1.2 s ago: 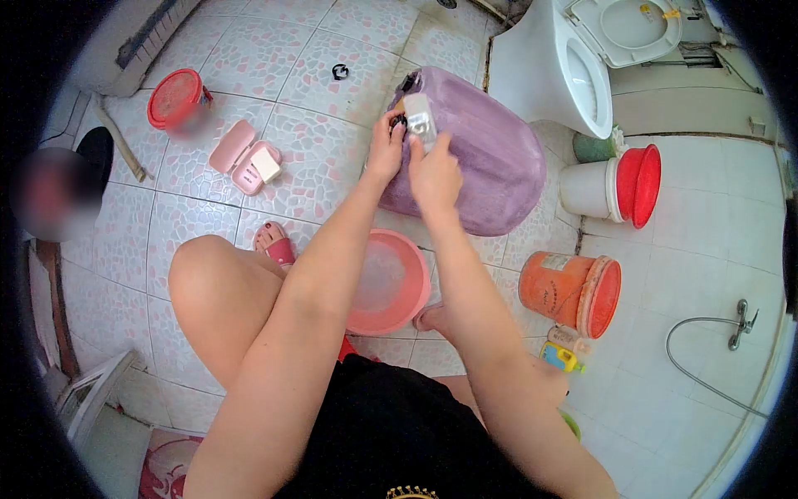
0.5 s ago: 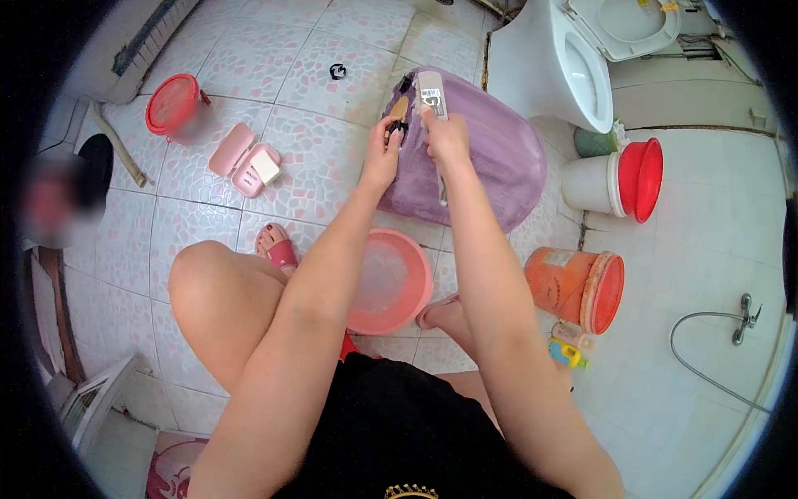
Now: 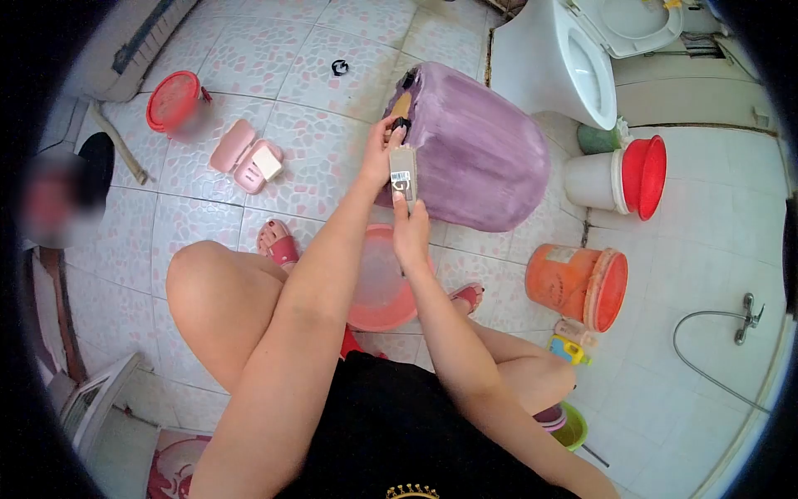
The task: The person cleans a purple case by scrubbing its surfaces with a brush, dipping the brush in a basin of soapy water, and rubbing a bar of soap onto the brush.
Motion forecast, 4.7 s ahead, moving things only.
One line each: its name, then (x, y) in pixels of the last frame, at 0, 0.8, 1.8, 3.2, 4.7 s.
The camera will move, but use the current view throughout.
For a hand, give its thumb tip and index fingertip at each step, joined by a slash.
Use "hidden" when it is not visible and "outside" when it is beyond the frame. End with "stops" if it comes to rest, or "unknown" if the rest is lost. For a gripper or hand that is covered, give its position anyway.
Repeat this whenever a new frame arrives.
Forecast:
purple suitcase: (469, 147) (468, 149) (472, 159) (490, 162) (497, 166)
grey scrub brush: (403, 182) (418, 138) (517, 185) (530, 191) (455, 158)
left hand: (402, 130)/(398, 118) (400, 134)/(397, 120) (394, 133)/(394, 123) (447, 118)/(455, 110) (448, 121)/(454, 116)
right hand: (399, 193)/(405, 205) (412, 147)/(408, 166) (513, 191)/(501, 207) (530, 197)/(517, 210) (460, 168)/(440, 182)

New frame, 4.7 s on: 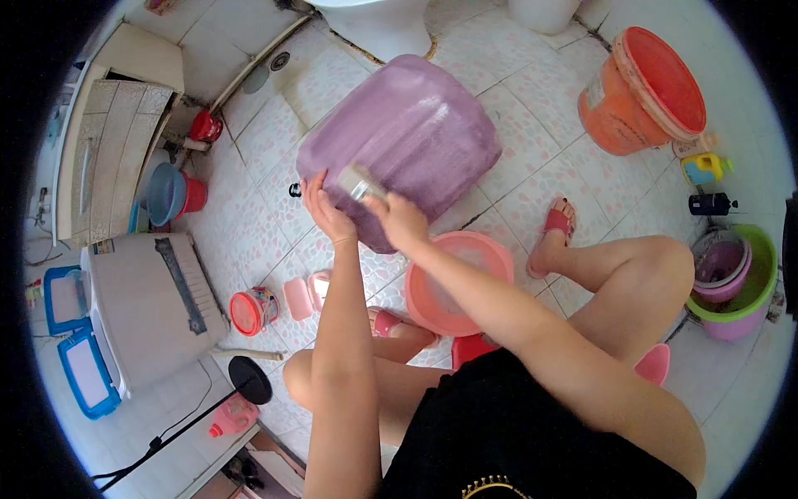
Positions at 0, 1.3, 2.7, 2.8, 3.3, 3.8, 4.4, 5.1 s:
grey scrub brush: (364, 190) (369, 186) (385, 150) (410, 127) (401, 135) (365, 185) (473, 118) (454, 188)
left hand: (319, 192)/(327, 173) (316, 192)/(324, 171) (315, 192)/(325, 172) (316, 193)/(326, 172) (316, 195)/(326, 173) (320, 191)/(325, 172) (357, 199)/(309, 180) (410, 150)/(364, 123)
right hand: (367, 197)/(385, 207) (372, 193)/(394, 197) (393, 158)/(410, 166) (416, 135)/(432, 147) (404, 145)/(417, 158) (369, 198)/(387, 199) (470, 138)/(478, 134) (465, 197)/(470, 187)

